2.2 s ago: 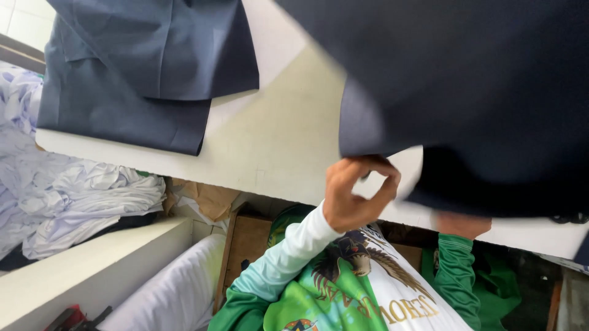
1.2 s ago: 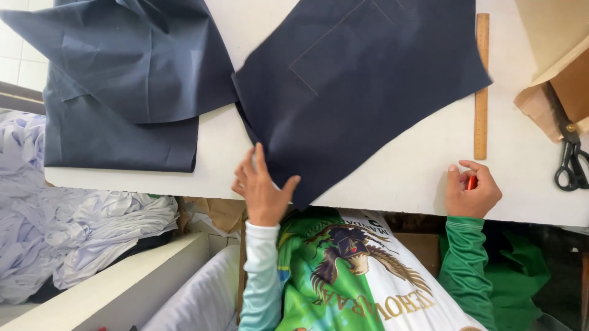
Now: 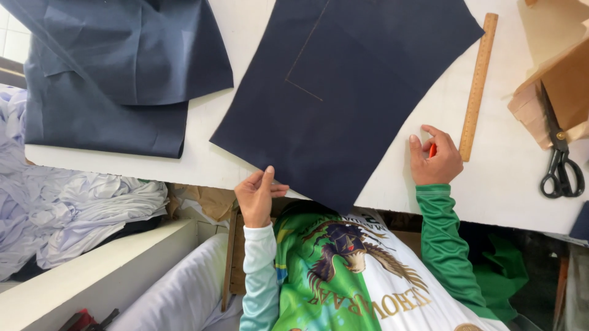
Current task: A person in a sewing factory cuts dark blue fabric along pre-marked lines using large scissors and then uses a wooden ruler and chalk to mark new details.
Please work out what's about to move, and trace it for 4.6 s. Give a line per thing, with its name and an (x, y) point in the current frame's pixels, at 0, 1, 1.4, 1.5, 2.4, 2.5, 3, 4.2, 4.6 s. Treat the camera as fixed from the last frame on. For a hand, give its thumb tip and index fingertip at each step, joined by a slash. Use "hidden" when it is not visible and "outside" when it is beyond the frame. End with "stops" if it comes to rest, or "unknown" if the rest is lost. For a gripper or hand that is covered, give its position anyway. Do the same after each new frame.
dark blue cut fabric panel with chalk marks: (341, 83) (349, 84) (351, 81) (352, 82) (349, 83) (349, 79) (349, 75) stops
wooden ruler: (478, 87) (478, 87) (478, 87) (478, 87) (478, 87) (478, 87) (513, 107) (296, 21) outside
red tailor's chalk: (433, 150) (435, 154) (436, 151) (436, 150) (462, 157) (487, 159) (486, 169) (316, 127) (324, 112)
left hand: (271, 171)/(275, 179) (261, 173)/(262, 171) (224, 150)/(224, 150) (224, 150)/(225, 151) (230, 154)/(231, 159) (243, 162)/(244, 167) (237, 167)/(233, 172) (301, 64)/(305, 22) (304, 60)/(302, 13)
right hand: (413, 133)/(422, 130) (417, 135)/(425, 132) (418, 133)/(425, 132) (418, 133)/(425, 132) (442, 136)/(453, 133) (461, 144)/(487, 138) (465, 152)/(470, 170) (291, 116)/(313, 118) (306, 103)/(320, 112)

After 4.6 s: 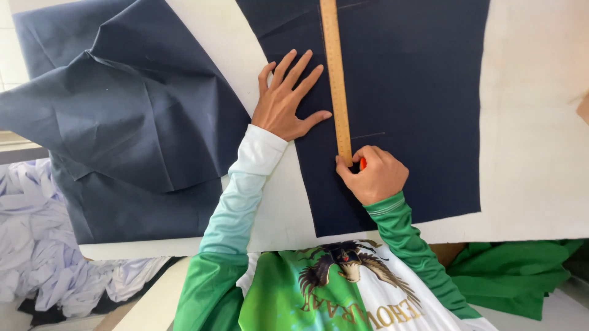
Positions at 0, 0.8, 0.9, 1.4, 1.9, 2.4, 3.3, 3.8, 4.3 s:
wooden ruler: (336, 81) (319, 70) stops
red tailor's chalk: (363, 164) (434, 174) (498, 191) (512, 211) (514, 197) stops
left hand: (331, 114)/(322, 67) (296, 109)/(286, 122) (282, 140)/(268, 163) (270, 191)/(252, 214) (271, 200)/(252, 216) (270, 205)/(254, 219) (272, 204)/(258, 217) (274, 204)/(258, 216) (245, 196)/(236, 213)
right hand: (340, 155)/(359, 165) (416, 152)/(427, 173) (486, 164)/(484, 190) (520, 190)/(507, 215) (524, 181)/(508, 200) (520, 180)/(508, 197) (519, 175)/(505, 203) stops

